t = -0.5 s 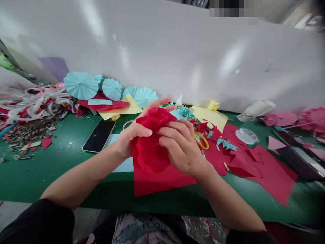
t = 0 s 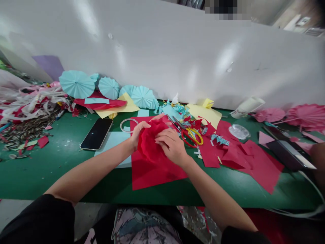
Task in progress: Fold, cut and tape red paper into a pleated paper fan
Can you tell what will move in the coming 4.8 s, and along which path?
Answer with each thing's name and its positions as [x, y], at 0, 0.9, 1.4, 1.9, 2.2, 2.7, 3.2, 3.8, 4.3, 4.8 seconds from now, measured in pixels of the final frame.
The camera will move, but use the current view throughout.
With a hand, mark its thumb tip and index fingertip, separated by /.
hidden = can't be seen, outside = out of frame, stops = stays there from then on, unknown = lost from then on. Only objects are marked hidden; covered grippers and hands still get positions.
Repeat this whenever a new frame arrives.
red pleated paper fan: [152, 140] [149, 149] [149, 149] [149, 149] [148, 149] [151, 147] [152, 148] [152, 151] [151, 151] [152, 145]
right hand: [158, 139]/[154, 142] [152, 148]/[151, 149] [152, 147]/[152, 147] [152, 148]/[151, 148] [151, 150]/[151, 149] [163, 146]/[164, 145] [156, 153]/[158, 152] [155, 152]/[154, 155] [155, 153]/[157, 159] [153, 152]/[160, 152]

